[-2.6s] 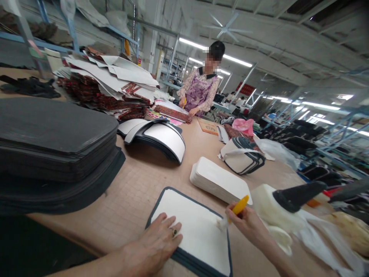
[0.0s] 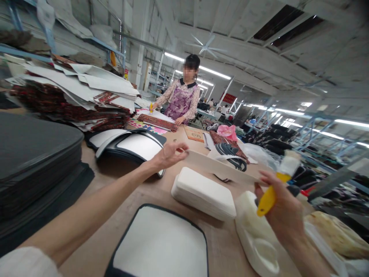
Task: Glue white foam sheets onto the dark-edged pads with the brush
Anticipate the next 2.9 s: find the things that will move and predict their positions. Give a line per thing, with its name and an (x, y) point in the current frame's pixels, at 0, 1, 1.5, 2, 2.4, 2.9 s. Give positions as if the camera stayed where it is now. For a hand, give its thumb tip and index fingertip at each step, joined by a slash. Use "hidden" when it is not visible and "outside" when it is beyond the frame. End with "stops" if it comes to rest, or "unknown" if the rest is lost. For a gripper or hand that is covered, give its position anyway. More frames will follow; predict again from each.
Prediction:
yellow-handled glue brush: (276, 187) outside outside outside outside outside
white foam sheet: (222, 169) (166, 247) (167, 260) (166, 260) (165, 252) (165, 254)
left hand: (186, 154)/(187, 155) (134, 230)/(145, 210) (131, 240)/(144, 224) (128, 241)/(145, 226) (133, 235)/(144, 220) (132, 237)/(144, 222)
right hand: (255, 186)/(259, 172) (209, 268)/(215, 250) unknown

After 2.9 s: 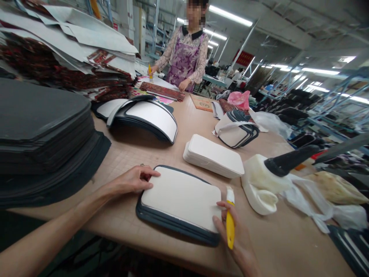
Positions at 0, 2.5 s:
yellow-handled glue brush: (231, 219) (196, 192)
left hand: (153, 186)/(161, 177) (184, 204)/(186, 186)
right hand: (216, 215)/(218, 206) (186, 204)/(178, 190)

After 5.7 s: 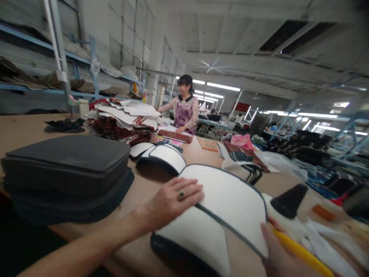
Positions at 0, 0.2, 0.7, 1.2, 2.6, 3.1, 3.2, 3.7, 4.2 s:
yellow-handled glue brush: hidden (270, 263) (248, 262) outside (333, 258) (331, 272) outside (242, 168) (239, 173)
dark-edged white pad: (225, 204) (213, 216) (195, 226) (198, 218) stops
left hand: (194, 203)/(205, 198) (182, 212)/(192, 210) (179, 257)/(191, 236) (198, 230)/(200, 198) (195, 188)/(194, 186) (196, 188)/(197, 185) (198, 190)/(202, 186) (204, 190)/(209, 190) (205, 190)/(209, 190)

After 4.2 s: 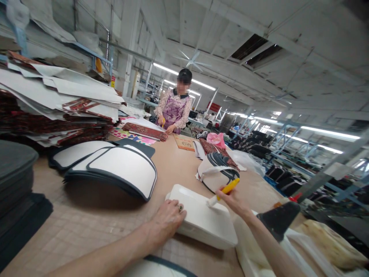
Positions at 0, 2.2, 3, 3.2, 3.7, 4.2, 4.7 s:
yellow-handled glue brush: (224, 192) (168, 276) outside outside outside (229, 224) (235, 223)
left hand: (180, 222)/(185, 220) outside outside outside outside (180, 220)/(186, 204) (181, 209)/(181, 210)
right hand: (213, 188)/(214, 192) outside outside outside (261, 269)/(243, 242) (226, 243)/(218, 220) (226, 237)/(223, 222)

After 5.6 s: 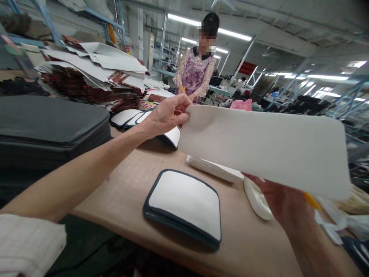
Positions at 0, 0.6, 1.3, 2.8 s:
yellow-handled glue brush: (310, 200) (263, 220) (240, 221) (227, 218)
white foam sheet: (262, 148) (196, 200) (190, 205) (190, 195)
left hand: (186, 118)/(189, 114) (164, 174)/(171, 159) (160, 194)/(168, 179) (180, 191)/(192, 191)
right hand: (300, 172)/(271, 157) (235, 210)/(249, 195) (218, 211)/(232, 203) (218, 212)/(217, 202)

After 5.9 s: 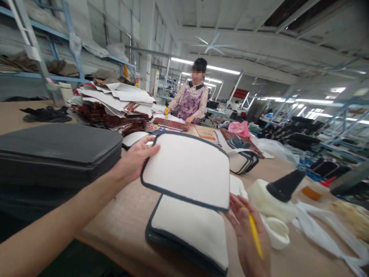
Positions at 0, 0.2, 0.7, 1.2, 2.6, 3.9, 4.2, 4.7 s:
yellow-handled glue brush: (254, 231) (265, 233) (238, 232) (269, 206) (222, 155) (208, 194) (219, 199) (251, 232)
dark-edged white pad: (187, 169) (201, 209) (191, 217) (191, 221) stops
left hand: (165, 146)/(159, 139) (175, 177)/(170, 172) (168, 193)/(168, 185) (193, 188)/(201, 188) (195, 172)/(198, 175) unknown
right hand: (239, 206)/(236, 196) (247, 214)/(253, 205) (224, 221)/(228, 215) (255, 196)/(261, 184) (217, 155)/(218, 160) (200, 193)/(204, 202) (209, 198)/(211, 206) (238, 229)/(246, 239)

